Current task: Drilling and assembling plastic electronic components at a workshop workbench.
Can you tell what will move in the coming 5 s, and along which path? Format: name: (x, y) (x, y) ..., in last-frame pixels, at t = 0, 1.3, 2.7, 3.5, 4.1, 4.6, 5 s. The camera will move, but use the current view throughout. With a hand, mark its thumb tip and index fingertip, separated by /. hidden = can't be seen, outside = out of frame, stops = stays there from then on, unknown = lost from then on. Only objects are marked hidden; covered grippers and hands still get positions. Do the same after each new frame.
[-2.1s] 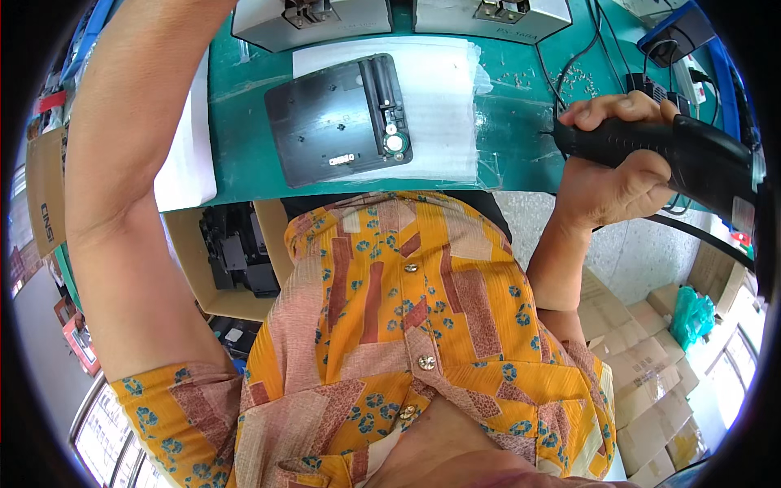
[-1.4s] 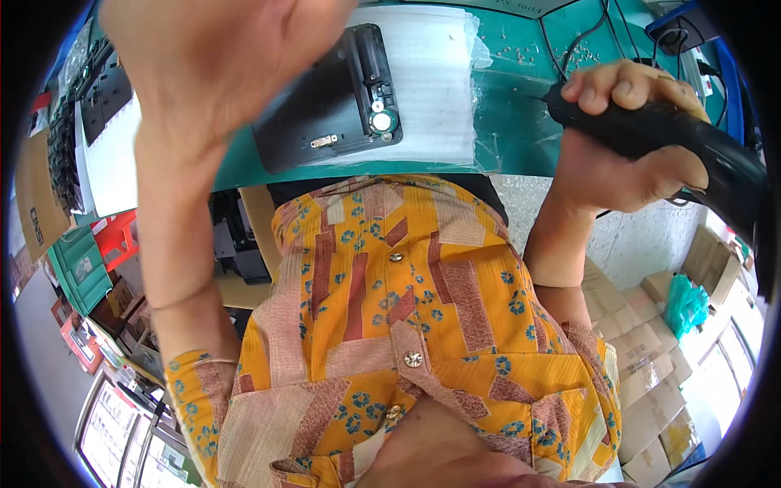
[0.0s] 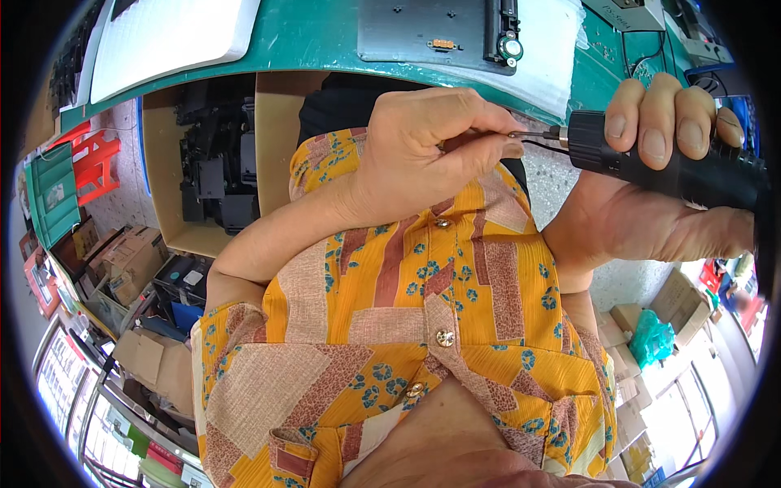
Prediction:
black electric screwdriver: (674, 161) (651, 149) hidden hidden hidden hidden hidden
left hand: (499, 143)/(515, 127) (491, 134)/(487, 128) (419, 61)/(433, 36) (416, 56)/(437, 34) (414, 48)/(433, 32) (383, 23)/(391, 6) (395, 12)/outside
right hand: (750, 288)/(734, 147) (691, 379)/(691, 88) unknown

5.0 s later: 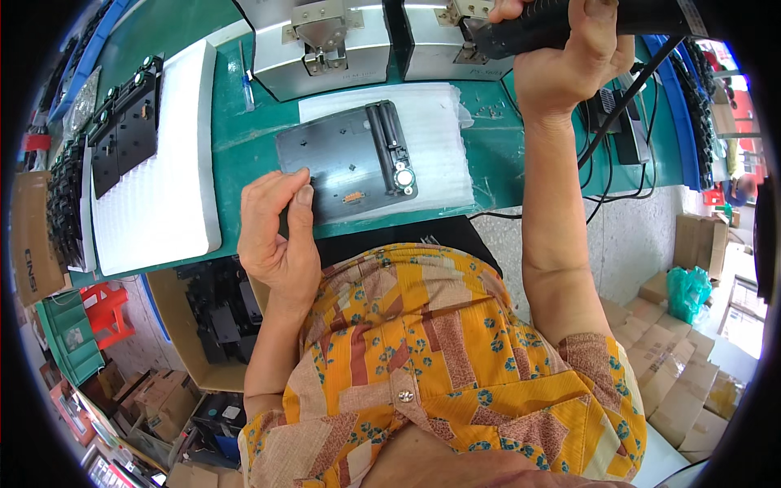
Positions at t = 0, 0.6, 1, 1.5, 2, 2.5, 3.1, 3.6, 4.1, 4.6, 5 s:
black electric screwdriver: (592, 17) (618, 39) (620, 51) (638, 74) (632, 60) (626, 72) (622, 55) (626, 69) (641, 77) (639, 94) (572, 197)
left hand: (302, 190)/(304, 176) (305, 192)/(305, 179) (293, 182)/(295, 168) (306, 187)/(299, 175) (310, 190)/(299, 182) (312, 187)/(303, 181) (318, 189)/(309, 183) (316, 188)/(308, 182) (313, 187)/(307, 176) (309, 190)/(305, 177) (384, 203)/(379, 189)
right hand: (601, 0)/outside (628, 72)/outside (624, 74)/(595, 11) (696, 202)/(657, 31) (686, 211)/(645, 19) (636, 194)/(609, 18) (637, 143)/(613, 22) (671, 159)/(624, 23) (717, 172)/(653, 33) (735, 195)/(668, 49) (705, 373)/(670, 147)

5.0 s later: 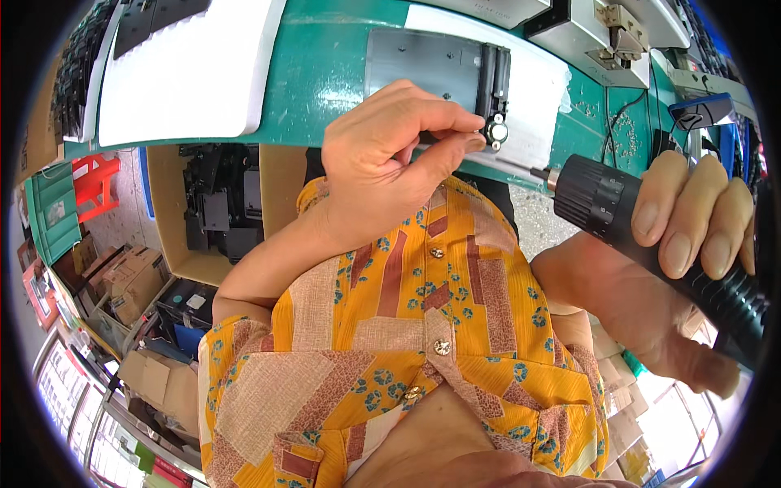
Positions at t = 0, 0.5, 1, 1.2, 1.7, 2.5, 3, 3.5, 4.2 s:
black electric screwdriver: (671, 242) (633, 297) (641, 276) (639, 273) (626, 255) (606, 156) (595, 132) (604, 133) (607, 141)
left hand: (465, 140)/(472, 125) (462, 183)/(469, 174) (466, 176)/(471, 166) (470, 178)/(475, 169) (475, 174)/(477, 167) (430, 141)/(446, 131) (426, 145)/(447, 130) (435, 139)/(447, 124) (445, 117)/(460, 106)
right hand: (689, 427)/(751, 266) (617, 476)/(695, 356) (640, 462)/(704, 336) (635, 463)/(712, 326) (645, 440)/(683, 280) (687, 345)/(662, 161) (701, 309)/(649, 125) (704, 303)/(665, 117) (707, 305)/(673, 149)

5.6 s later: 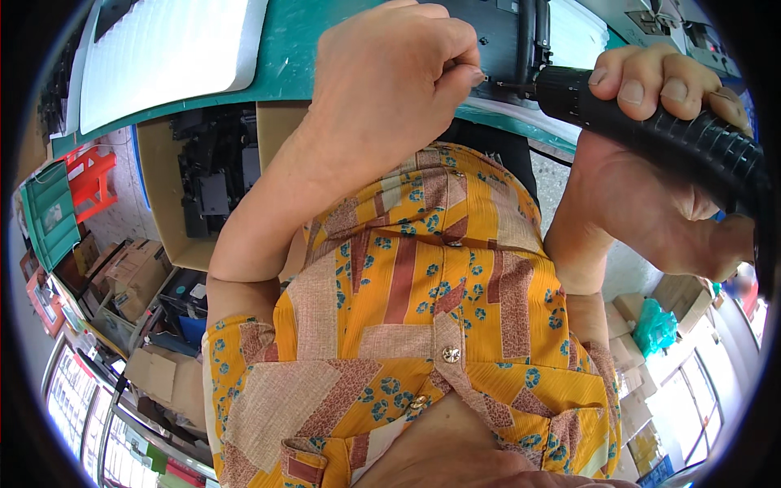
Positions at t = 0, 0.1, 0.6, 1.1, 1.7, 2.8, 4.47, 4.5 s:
black electric screwdriver: (659, 126) (658, 121) (649, 110) (679, 120) (692, 142) (680, 159) (691, 157) (691, 156)
left hand: (486, 65)/(469, 63) (474, 69)/(460, 69) (472, 75)/(458, 76) (495, 72)/(481, 72) (481, 96)/(500, 76) (493, 106)/(493, 97) (498, 110)/(503, 89) (498, 109)/(504, 88)
right hand: (732, 303)/(728, 145) (731, 305)/(724, 133) (734, 300)/(715, 99) unknown

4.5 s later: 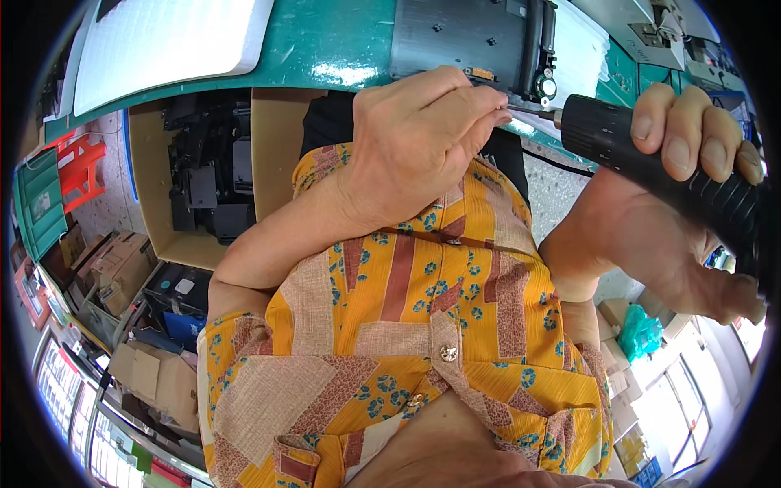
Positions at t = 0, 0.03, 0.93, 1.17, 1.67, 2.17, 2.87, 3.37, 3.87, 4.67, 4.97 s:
black electric screwdriver: (677, 168) (677, 168) (668, 164) (665, 162) (660, 154) (661, 150) (656, 120) (659, 128) (661, 128) (681, 159) (677, 149)
left hand: (490, 116)/(497, 97) (491, 116)/(497, 96) (494, 118)/(503, 98) (492, 117)/(502, 98) (491, 114)/(501, 93) (479, 113)/(495, 83) (454, 74)/(473, 64) (457, 75)/(470, 70) (466, 77)/(473, 68) (476, 84)/(477, 73) (478, 88)/(481, 75)
right hand: (718, 362)/(750, 185) (718, 362)/(750, 185) (699, 390)/(754, 211) (697, 389)/(751, 198) (698, 382)/(751, 186) (725, 336)/(737, 160) (745, 281)/(708, 100) (742, 287)/(714, 110) (738, 291)/(711, 109) (711, 374)/(751, 181) (720, 357)/(746, 164)

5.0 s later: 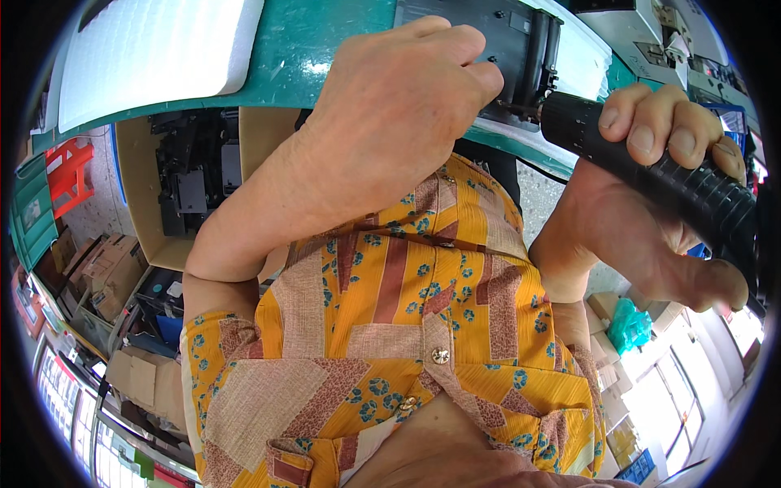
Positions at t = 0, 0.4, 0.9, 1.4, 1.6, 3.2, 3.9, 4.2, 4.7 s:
black electric screwdriver: (661, 167) (653, 153) (645, 149) (680, 195) (649, 263) hidden (751, 212) hidden hidden
left hand: (466, 98)/(470, 86) (469, 97)/(468, 86) (471, 99)/(465, 88) (482, 102)/(486, 91) (452, 100)/(446, 97) unknown
right hand: (699, 362)/(731, 191) (712, 340)/(733, 158) (708, 341)/(720, 138) (667, 377)/(730, 159) (562, 339)/(598, 154) unknown

